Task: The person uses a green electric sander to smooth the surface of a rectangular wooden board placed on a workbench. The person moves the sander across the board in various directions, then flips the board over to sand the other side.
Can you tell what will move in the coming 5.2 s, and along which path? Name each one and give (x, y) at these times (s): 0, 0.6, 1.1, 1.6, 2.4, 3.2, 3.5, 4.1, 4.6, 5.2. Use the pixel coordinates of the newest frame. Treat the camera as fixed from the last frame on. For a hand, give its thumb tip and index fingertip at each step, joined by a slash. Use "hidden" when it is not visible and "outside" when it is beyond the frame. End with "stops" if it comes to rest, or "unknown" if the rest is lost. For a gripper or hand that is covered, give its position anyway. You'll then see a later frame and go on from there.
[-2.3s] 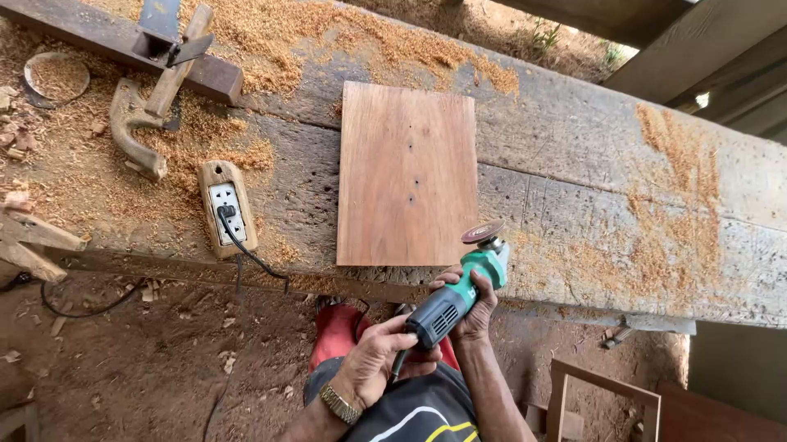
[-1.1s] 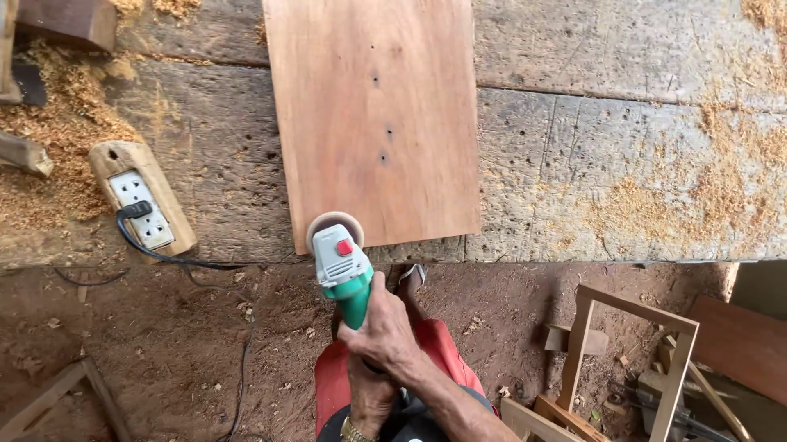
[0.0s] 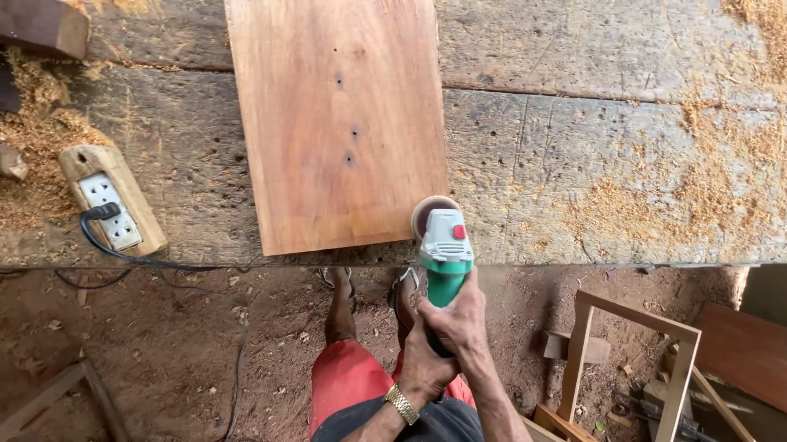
green electric sander: (444, 274) (345, 274) (328, 286) (399, 292) (371, 299) (273, 292) (326, 269) (420, 264) (413, 265) (302, 265)
left hand: (475, 351)/(443, 305) (393, 350)/(376, 326) (388, 360)/(367, 330) (444, 367)/(431, 345) (415, 372)/(395, 346) (341, 338)/(317, 310) (381, 341)/(362, 316) (463, 335)/(430, 299) (457, 337)/(426, 299) (362, 336)/(346, 315)
right hand: (423, 296)/(460, 262) (329, 303)/(359, 273) (321, 319)/(347, 290) (391, 324)/(419, 294) (357, 329)/(386, 299) (264, 330)/(291, 290) (317, 302)/(344, 271) (408, 293)/(437, 256) (395, 293)/(427, 265) (294, 301)/(323, 269)

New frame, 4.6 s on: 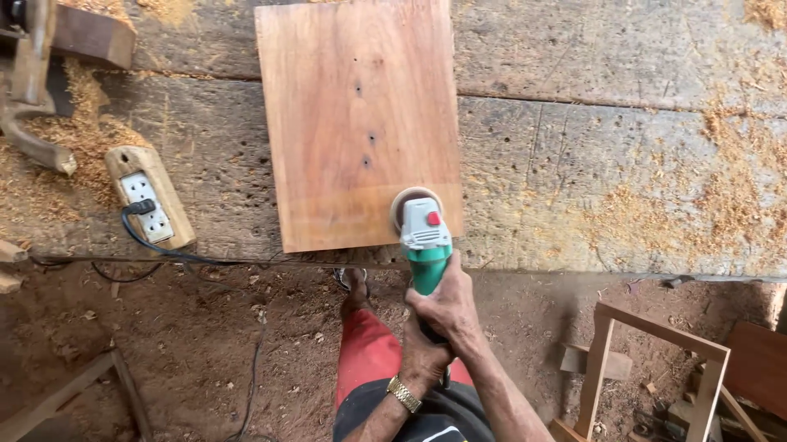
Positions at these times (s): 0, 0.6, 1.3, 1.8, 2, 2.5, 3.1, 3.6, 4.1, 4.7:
green electric sander: (428, 260) (323, 261) (317, 248) (382, 237) (412, 236) (447, 244) (321, 245) (283, 242) (345, 232) (440, 231)
left hand: (471, 330)/(441, 294) (380, 328)/(365, 309) (373, 320)/(352, 300) (423, 310)/(399, 288) (445, 310)/(415, 277) (479, 321)/(455, 288) (372, 326)/(355, 295) (341, 317)/(325, 291) (396, 306)/(374, 279) (478, 310)/(450, 283)
right hand: (411, 287)/(441, 261) (316, 294)/(342, 264) (311, 285)/(338, 253) (374, 270)/(404, 242) (400, 268)/(434, 237) (427, 271)/(462, 241) (312, 285)/(342, 253) (275, 284)/(306, 246) (338, 274)/(367, 242) (430, 267)/(459, 235)

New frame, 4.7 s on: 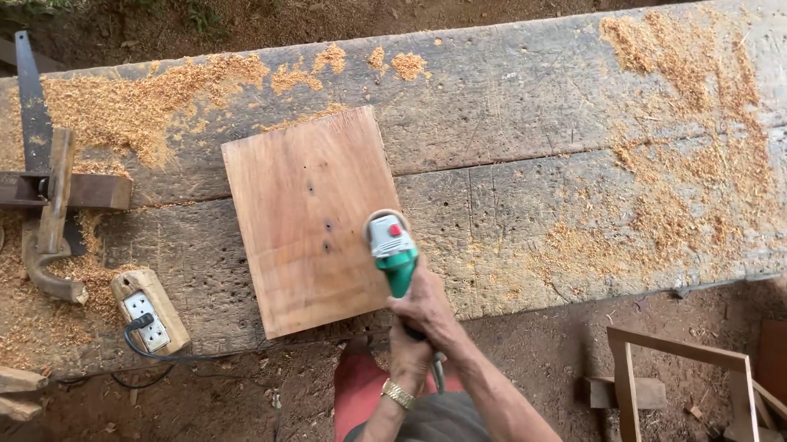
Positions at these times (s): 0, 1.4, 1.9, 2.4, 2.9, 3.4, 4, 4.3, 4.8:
green electric sander: (397, 265) (248, 272) (297, 250) (330, 248) (397, 240) (349, 257) (274, 261) (241, 272) (278, 248)
left hand: (444, 329)/(419, 310) (321, 312)/(310, 303) (344, 305)/(334, 299) (374, 308)/(364, 303) (430, 306)/(411, 284) (392, 321)/(375, 305) (325, 319)/(309, 308) (305, 319)/(287, 309) (327, 305)/(317, 289)
right hand: (392, 297)/(414, 266) (248, 303)/(269, 270) (293, 281)/(314, 251) (326, 278)/(349, 252) (381, 270)/(413, 245) (337, 287)/(364, 263) (266, 293)/(291, 263) (235, 306)/(257, 271) (268, 278)/(292, 250)

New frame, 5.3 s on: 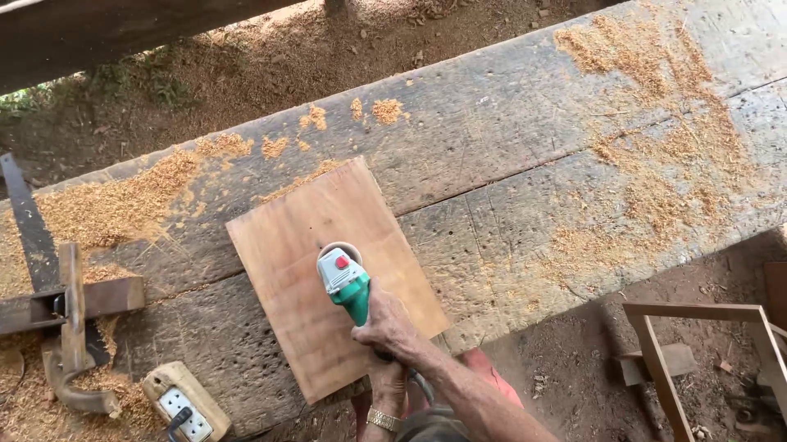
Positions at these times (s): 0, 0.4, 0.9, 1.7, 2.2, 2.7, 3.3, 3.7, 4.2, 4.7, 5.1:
green electric sander: (352, 295) (411, 268) (363, 287) (257, 343) (315, 282) (365, 250) (382, 260) (327, 285) (257, 316) (284, 275) (334, 248)
left hand: (409, 342)/(394, 333) (460, 324)/(433, 307) (420, 339)/(403, 330) (330, 363)/(325, 356) (375, 331)/(359, 320) (413, 303)/(397, 297) (429, 313)/(406, 300) (382, 345)/(369, 328) (324, 360)/(303, 344) (344, 325)/(330, 312) (384, 296)/(373, 291)
right hand: (359, 328)/(373, 295) (407, 302)/(429, 267) (361, 321)/(378, 286) (265, 373)/(274, 338) (319, 316)/(335, 281) (365, 281)/(384, 249) (377, 290)/(402, 258) (328, 320)/(346, 286) (268, 353)/(281, 316) (291, 308)/(306, 277) (336, 278)/(352, 250)

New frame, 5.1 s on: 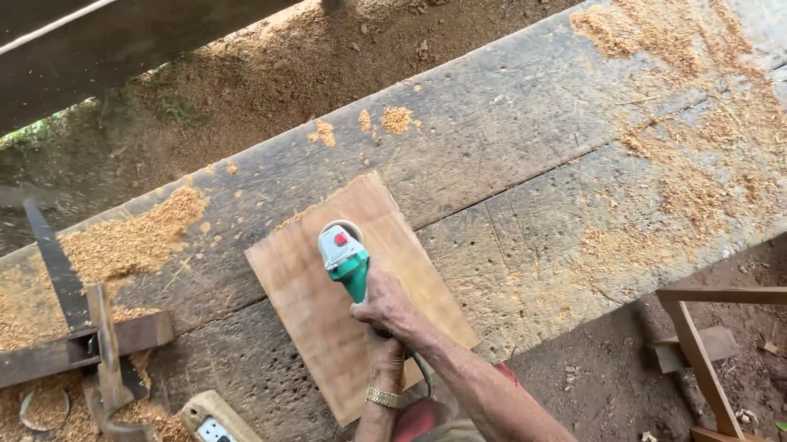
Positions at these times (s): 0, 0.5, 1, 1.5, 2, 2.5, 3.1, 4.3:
green electric sander: (352, 271) (407, 246) (369, 271) (303, 306) (255, 313) (322, 264) (402, 227) (263, 290)
left hand: (408, 317)/(395, 310) (461, 296)/(438, 278) (425, 318)/(403, 303) (377, 348)/(354, 332) (326, 346)/(312, 337) (383, 307)/(369, 300) (449, 270)/(427, 261) (325, 317)/(315, 314)
right hand: (357, 305)/(371, 273) (405, 278)/(426, 246) (370, 305)/(388, 267) (311, 343)/(323, 306) (266, 346)/(275, 309) (330, 296)/(341, 263) (399, 260)/(421, 227) (277, 324)/(286, 286)

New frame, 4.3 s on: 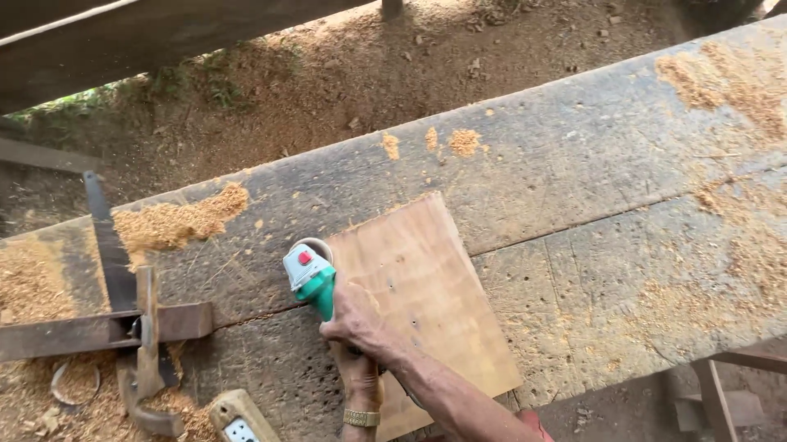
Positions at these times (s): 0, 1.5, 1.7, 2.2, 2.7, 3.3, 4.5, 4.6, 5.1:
green electric sander: (317, 289) (386, 258) (365, 265) (345, 282) (410, 247) (630, 301) (566, 388) (538, 399) (410, 439)
rectangular wooden board: (408, 314) (408, 314) (408, 314) (408, 314) (408, 314) (451, 307) (452, 313) (471, 318) (459, 296)
left hand: (374, 326)/(361, 320) (440, 307)/(423, 300) (422, 312)/(406, 308) (413, 320)/(363, 292) (460, 300)/(443, 293) (482, 303)/(448, 258) (415, 393)/(363, 388) (425, 432)/(377, 421) outside
right hand: (328, 326)/(341, 289) (389, 294)/(406, 262) (369, 302)/(385, 266) (354, 318)/(368, 283) (413, 280)/(431, 245) (604, 314)/(630, 289) (558, 423)/(581, 376) (529, 436)/(546, 388) outside

